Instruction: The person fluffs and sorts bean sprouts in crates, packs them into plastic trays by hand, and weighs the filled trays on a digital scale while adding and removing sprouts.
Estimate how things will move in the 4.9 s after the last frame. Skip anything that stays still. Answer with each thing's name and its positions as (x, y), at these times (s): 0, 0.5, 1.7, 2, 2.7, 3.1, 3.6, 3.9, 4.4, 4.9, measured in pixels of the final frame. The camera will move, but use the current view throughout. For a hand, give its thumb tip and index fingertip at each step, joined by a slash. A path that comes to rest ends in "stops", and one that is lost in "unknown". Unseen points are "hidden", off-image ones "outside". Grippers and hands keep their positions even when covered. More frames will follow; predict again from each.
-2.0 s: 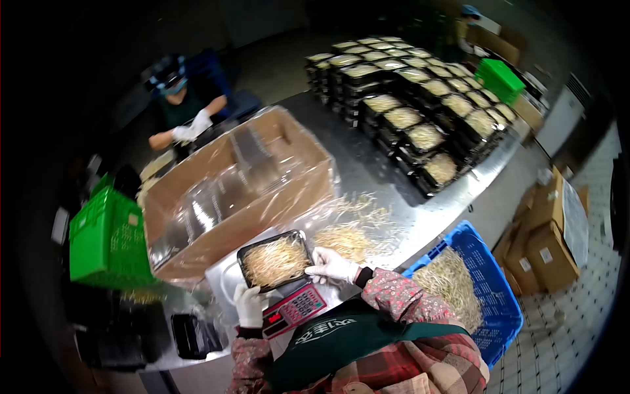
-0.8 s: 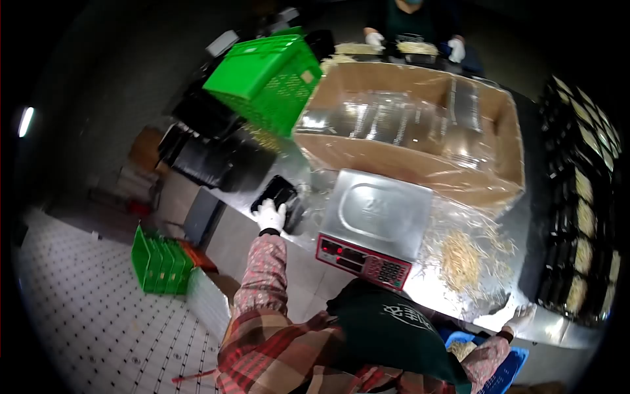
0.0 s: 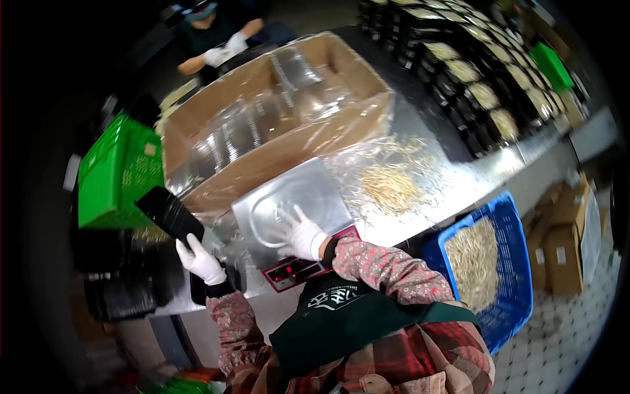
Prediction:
black plastic tray: (170, 216) (411, 151) stops
left hand: (190, 234)/(181, 233) (400, 171)/(409, 168) (473, 259)/(480, 248) (475, 251)/(479, 244) (479, 269)/(485, 238) (470, 247)/(475, 236) (462, 232)/(456, 234) (467, 253)/(460, 225) (454, 246)/(455, 228) (467, 250)/(457, 237)
right hand: (283, 252)/(270, 229) (404, 272)/(408, 257) (456, 299)/(469, 312) (471, 308)/(470, 311) (487, 275)/(491, 285) (480, 305)/(485, 295) (490, 277)/(492, 270) (475, 293)/(483, 287) (475, 302)/(476, 301) (472, 260)/(479, 258)

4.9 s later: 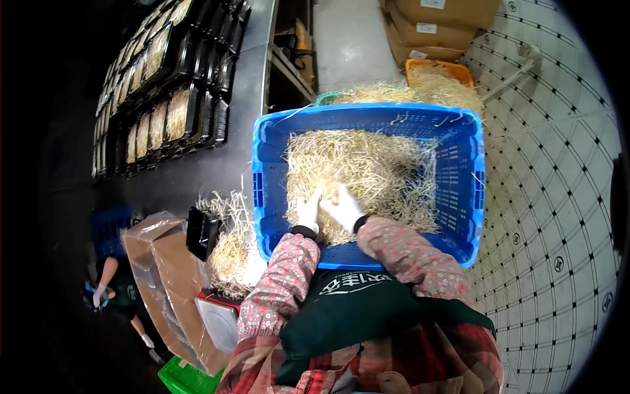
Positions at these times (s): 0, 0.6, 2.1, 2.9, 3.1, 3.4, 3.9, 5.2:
left hand: (318, 192)/(304, 190) (312, 199)/(309, 185) (326, 191)/(317, 186) (311, 206)/(319, 201) (318, 229)/(310, 218) (319, 229)/(325, 189) (311, 190)/(309, 181) (331, 197)/(321, 185)
right hand: (322, 202)/(331, 183) (351, 191)/(346, 182) (330, 193)/(340, 176) (313, 187)/(309, 169) (346, 171)/(351, 143) (347, 230)/(331, 184) (352, 177)/(344, 158) (364, 184)/(357, 174)

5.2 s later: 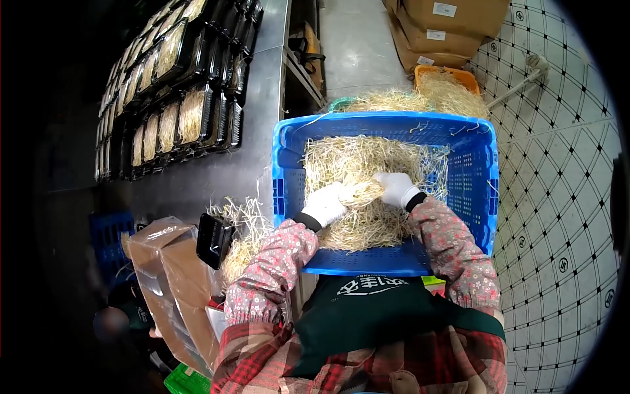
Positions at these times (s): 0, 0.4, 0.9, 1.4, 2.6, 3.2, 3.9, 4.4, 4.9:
black plastic tray: (215, 240) (215, 240) (215, 240) (215, 240) (213, 239) (226, 275) (224, 337) (223, 334) (219, 344)
handful of bean sprouts: hidden hidden hidden hidden (359, 176) (235, 278) (224, 337) (223, 332) (220, 345)
left hand: (354, 204)/(343, 192) (323, 227)/(319, 209) (331, 232)/(326, 218) (335, 224)/(341, 208) (207, 260)/(208, 262) (240, 291)/(213, 280) (230, 344)/(215, 342) (228, 341)/(215, 340) (229, 356)/(211, 361)
right hand: (385, 191)/(377, 181) (379, 154)/(384, 152) (336, 229)/(335, 224) (471, 121)/(464, 113) (360, 194)/(356, 174) (247, 275)/(239, 267) (233, 345)/(215, 339) (208, 324)/(207, 320) (213, 336)/(208, 337)

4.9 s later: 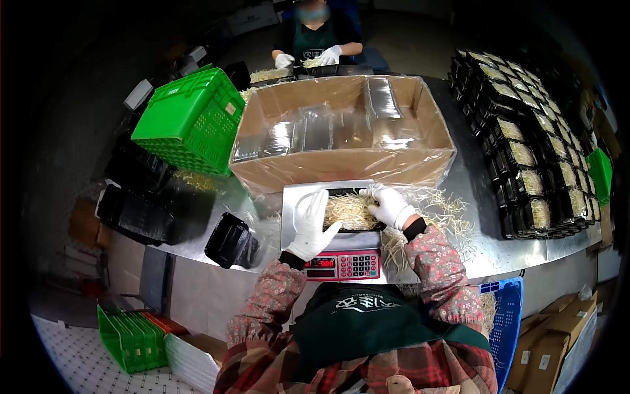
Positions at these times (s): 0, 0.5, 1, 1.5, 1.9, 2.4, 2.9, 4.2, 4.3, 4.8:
left hand: (338, 224)/(325, 193) (352, 203)/(350, 196) (409, 228)/(409, 193) (409, 236)/(415, 215) (412, 233)/(416, 230) (407, 249)/(411, 234) (354, 223)/(356, 213) (344, 205)/(346, 185) (334, 197)/(335, 176) (334, 199)/(326, 178)
right hand: (370, 207)/(361, 195) (356, 204)/(354, 195) (461, 209)/(480, 192) (430, 244)/(437, 225) (469, 220)/(470, 214) (425, 236)/(443, 209) (427, 223)/(431, 210) (415, 196)/(421, 195) (432, 198)/(436, 196) (437, 209)/(440, 206)

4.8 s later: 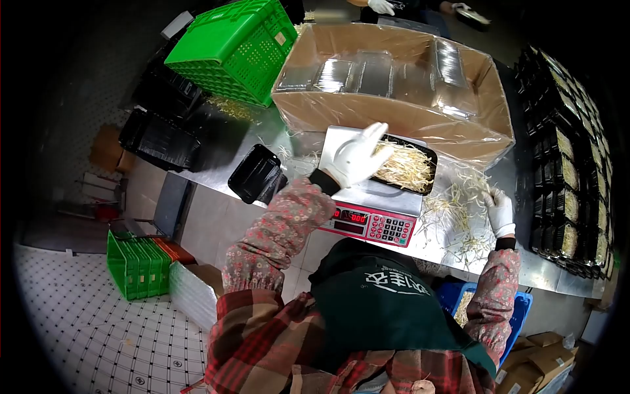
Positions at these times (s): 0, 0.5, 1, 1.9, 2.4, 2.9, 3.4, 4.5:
clear plastic lid: hidden hidden hidden (454, 102) (455, 101) (453, 100) (418, 163) (407, 168)
left hand: (387, 152)/(382, 126) (411, 182)/(412, 151) (405, 178)/(404, 156) (414, 190)/(415, 147) (408, 177)/(408, 138) (325, 179)/(322, 165) (339, 125)/(387, 138) (380, 147)/(378, 145)
right hand: (484, 195)/(487, 193) (445, 174)/(458, 153) (402, 160)/(414, 150) (468, 122)/(466, 111) (469, 115)/(470, 113) (469, 116)/(472, 112) (464, 182)/(456, 173) (431, 148)/(433, 155)

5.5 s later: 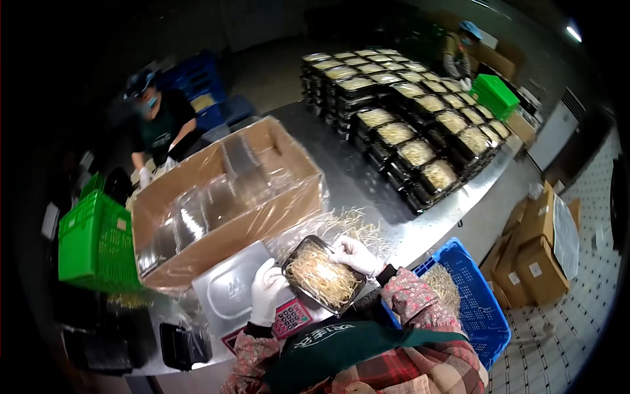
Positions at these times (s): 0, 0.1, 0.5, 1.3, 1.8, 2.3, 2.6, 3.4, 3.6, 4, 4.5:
black plastic tray: (323, 275) (349, 241) (394, 130) (393, 137) hidden hidden hidden (395, 130) stops
clear plastic lid: (323, 273) (348, 239) (394, 130) (394, 136) hidden hidden hidden (396, 129) stops
black plastic tray: (177, 347) (177, 347) (177, 347) (177, 347) (177, 347) (170, 343) (153, 295) (345, 249) stops
handful of bean sprouts: (323, 275) (349, 242) (394, 130) (393, 135) hidden hidden hidden (395, 130) stops
left hand: (282, 280)/(274, 261) (286, 272)/(276, 252) (234, 276)/(229, 268) (230, 283)/(207, 279) (264, 289)/(246, 272) (180, 346)/(180, 348) (158, 313)/(154, 312) (395, 287)/(405, 264) (432, 319)/(446, 300) (436, 327)/(458, 314) (443, 288)/(448, 275)
right hand: (331, 258)/(334, 253) (362, 227)/(367, 223) (408, 128)/(413, 133) (395, 130)/(391, 127) (343, 199)/(337, 192) (305, 263)/(291, 252) (342, 276)/(340, 268) (468, 382)/(471, 380) (472, 351)/(484, 346) (434, 328)/(448, 326) (451, 302)/(458, 298)

